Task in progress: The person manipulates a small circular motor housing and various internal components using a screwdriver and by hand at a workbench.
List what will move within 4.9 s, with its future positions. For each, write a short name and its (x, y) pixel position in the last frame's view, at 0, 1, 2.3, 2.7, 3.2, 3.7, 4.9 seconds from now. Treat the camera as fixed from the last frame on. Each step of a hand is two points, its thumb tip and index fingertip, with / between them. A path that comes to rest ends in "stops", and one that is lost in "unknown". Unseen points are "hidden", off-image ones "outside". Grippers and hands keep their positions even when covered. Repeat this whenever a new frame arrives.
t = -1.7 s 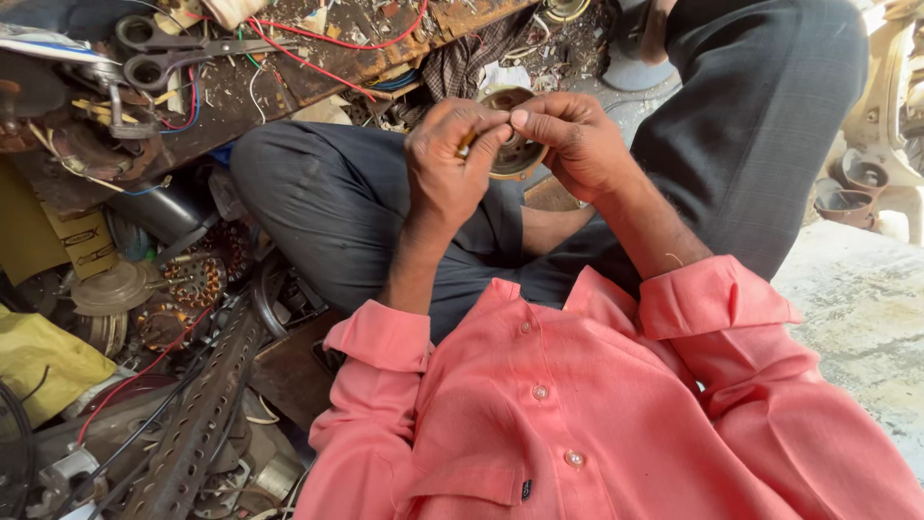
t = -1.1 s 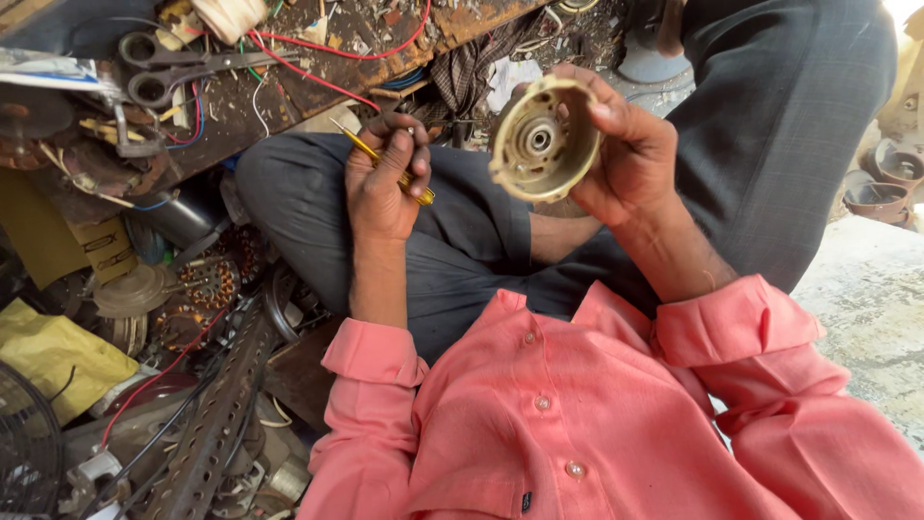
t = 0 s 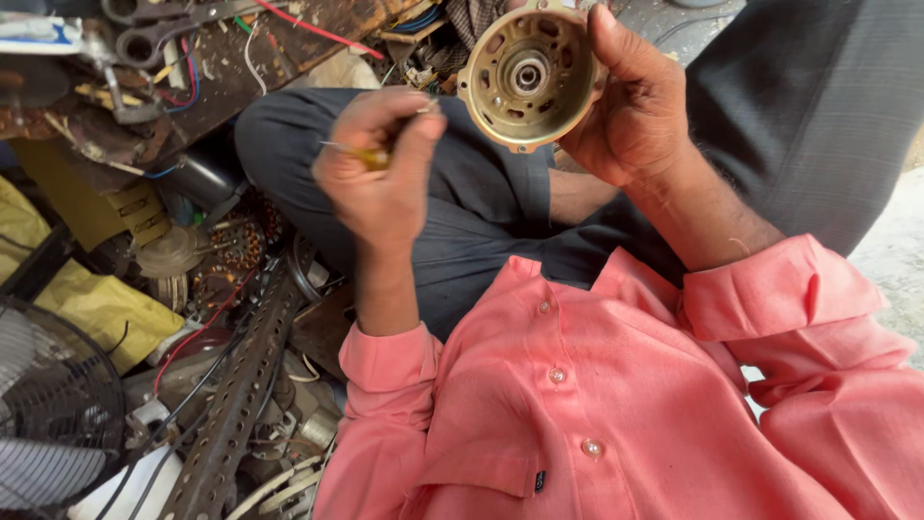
round metal motor housing: (530, 77) (513, 99) (513, 96) (513, 98) (518, 101) (521, 103) (538, 81)
small yellow screwdriver: (364, 156) (481, 124) (488, 120) (485, 118) (492, 116) (497, 116) (545, 122)
tiny metal screw: (429, 107) (441, 90) (443, 74) (439, 73) hidden hidden hidden
left hand: (435, 117)/(418, 103) (484, 104)/(485, 82) (477, 105)/(486, 72) (480, 101)/(489, 68) (476, 110)/(487, 76) (482, 102)/(489, 77) (539, 93)/(534, 72)
right hand: (609, 12)/(527, 14) (555, 56)/(506, 37) (561, 46)/(507, 43) (564, 47)/(507, 42) (560, 43)/(513, 39) (575, 30)/(501, 42) (576, 20)/(493, 36)

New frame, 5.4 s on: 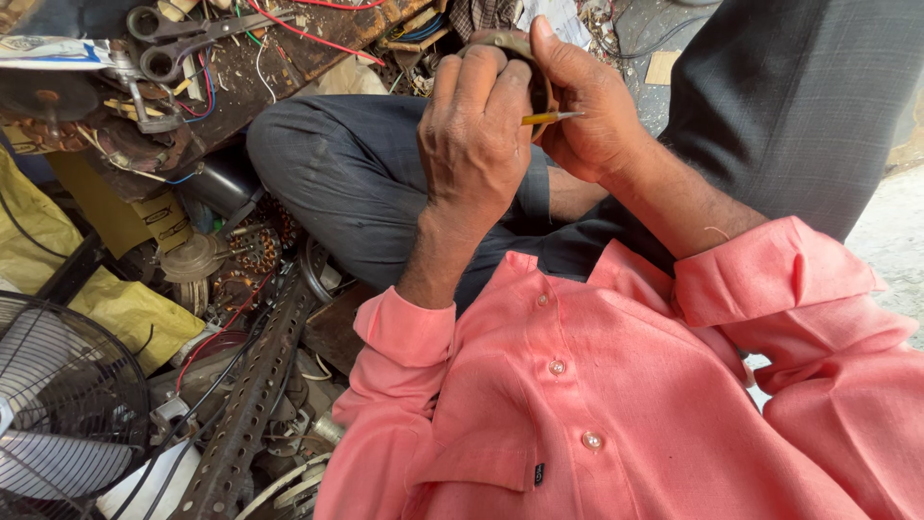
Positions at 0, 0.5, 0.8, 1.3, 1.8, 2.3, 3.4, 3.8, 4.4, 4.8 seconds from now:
round metal motor housing: (520, 72) (527, 80) (525, 79) (528, 82) (522, 79) (515, 66) (511, 62) (514, 62) (510, 61) outside
small yellow screwdriver: (540, 118) (536, 120) (527, 117) (517, 114) (520, 116) (483, 130) (513, 101) (526, 112) (501, 96) outside
left hand: (524, 86)/(523, 66) (531, 96)/(524, 73) (526, 88)/(516, 69) (523, 87)/(515, 72) (520, 81)/(513, 66) (512, 88)/(502, 75) (512, 99)/(502, 94) (505, 109)/(508, 100) (515, 99)/(497, 93) outside
right hand: (552, 23)/(481, 42) (547, 23)/(490, 57) (551, 24)/(490, 56) (544, 31)/(485, 53) (539, 25)/(484, 46) (566, 1)/(499, 30) outside/(504, 23) outside/(511, 29) outside/(513, 18) outside

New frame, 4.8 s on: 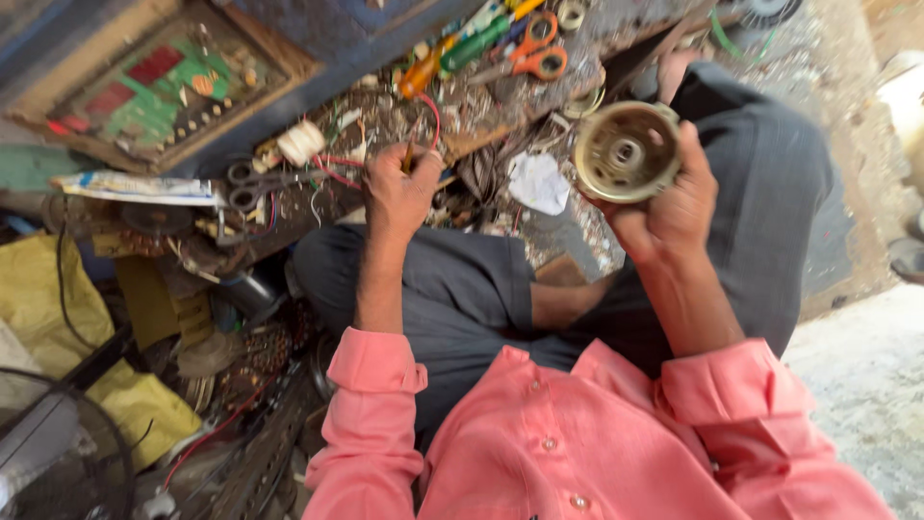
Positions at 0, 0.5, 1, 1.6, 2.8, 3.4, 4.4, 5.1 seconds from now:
round metal motor housing: (627, 152) outside outside outside (491, 284) (497, 272) stops
small yellow screwdriver: (409, 156) outside outside (474, 87) (457, 296) (469, 288) (427, 294) (487, 293)
left hand: (436, 153)/(432, 156) outside outside (528, 71)/(531, 54) (464, 285)/(463, 278) (472, 279)/(474, 263) (468, 276)/(451, 247) (474, 272)/(477, 255)
right hand: (700, 114)/(638, 101) outside outside outside (524, 244)/(485, 255) (531, 233)/(488, 241) (539, 235)/(493, 241) (536, 231)/(496, 237)

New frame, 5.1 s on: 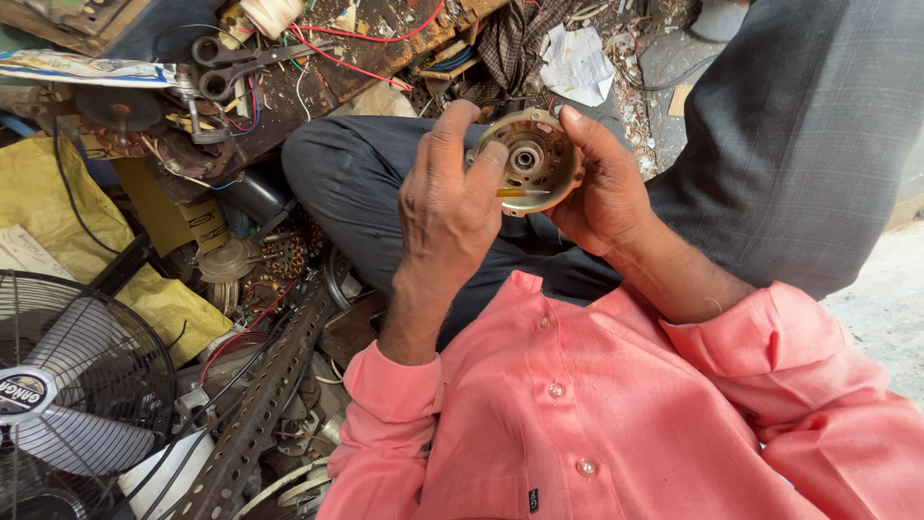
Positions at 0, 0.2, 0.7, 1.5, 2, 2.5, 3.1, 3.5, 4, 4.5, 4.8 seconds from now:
round metal motor housing: (527, 162) (524, 153) (515, 145) (505, 115) (519, 99) (524, 109) (527, 117) (529, 116) (527, 112) (520, 120) (523, 122)
small yellow screwdriver: (511, 192) (492, 195) (522, 190) (528, 151) (507, 145) (523, 179) (538, 162) (529, 153) stops
left hand: (496, 167)/(500, 143) (522, 169)/(516, 149) (530, 162)/(530, 143) (529, 139)/(527, 129) (533, 126)/(524, 105) (509, 154)/(518, 134) (513, 141)/(510, 144) (512, 147)/(512, 141) (519, 149)/(514, 142) (512, 153)/(501, 152) (516, 145)/(506, 152)
right hand: (575, 111)/(524, 124) (574, 105)/(516, 120) (561, 115)/(508, 122) (555, 94)/(528, 96) (573, 62)/(536, 68) (584, 62)/(521, 78) (572, 81)/(526, 92) (584, 79)/(530, 87) (583, 75)/(527, 85) (571, 85)/(527, 101) (574, 84)/(527, 96)

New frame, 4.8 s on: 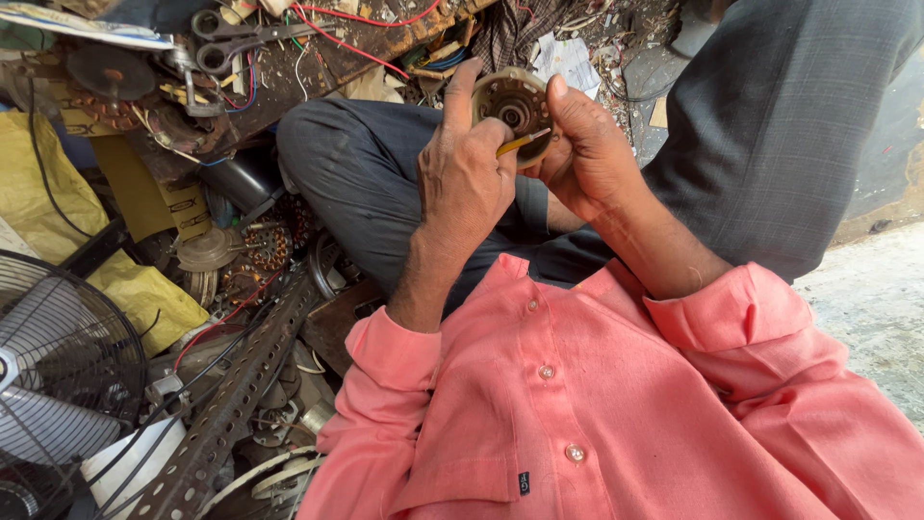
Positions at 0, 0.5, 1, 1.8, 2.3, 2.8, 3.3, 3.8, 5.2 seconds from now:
round metal motor housing: (514, 117) (518, 117) (519, 116) outside outside outside outside (523, 130) (491, 202)
small yellow screwdriver: (517, 143) (393, 151) (414, 156) (455, 69) outside outside outside (351, 190) (478, 232)
left hand: (506, 141)/(495, 147) (449, 131)/(443, 125) (443, 140)/(446, 137) (489, 47)/(488, 45) outside outside outside (403, 161)/(403, 147) (461, 205)/(463, 185)
right hand: (566, 81)/(518, 92) (591, 63)/(520, 79) (567, 80)/(517, 84) outside outside outside outside (535, 124)/(529, 94) (475, 196)/(468, 182)

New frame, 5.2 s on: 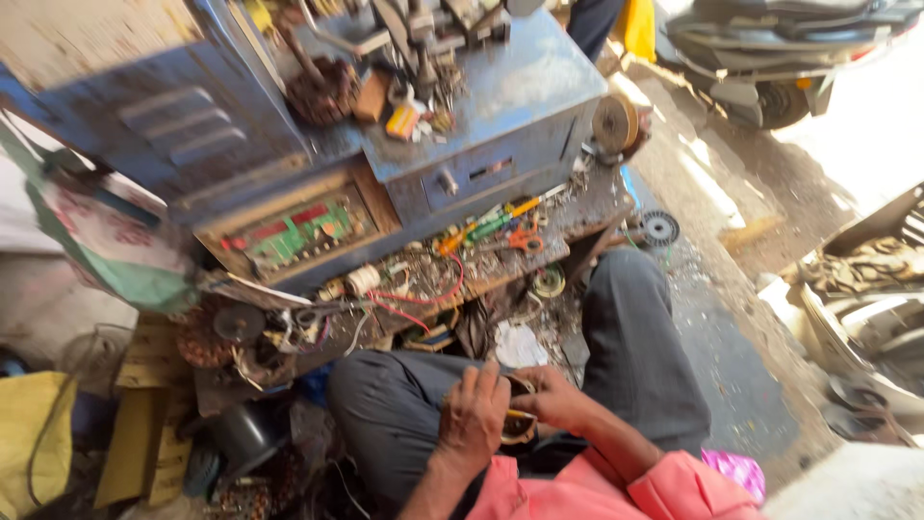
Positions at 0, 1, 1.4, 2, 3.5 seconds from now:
round metal motor housing: (517, 407) (512, 383) (528, 353) (652, 170) (594, 175)
small yellow screwdriver: (517, 415) (519, 394) (503, 364) (483, 327) (501, 234)
left hand: (502, 396)/(502, 382) (506, 376)/(508, 368) (448, 364)/(449, 364) (500, 316)/(500, 310) (527, 227)/(528, 221)
right hand: (505, 403)/(498, 396) (507, 382)/(502, 371) (532, 356)/(530, 341) (648, 170)/(651, 165) (598, 178)/(595, 170)

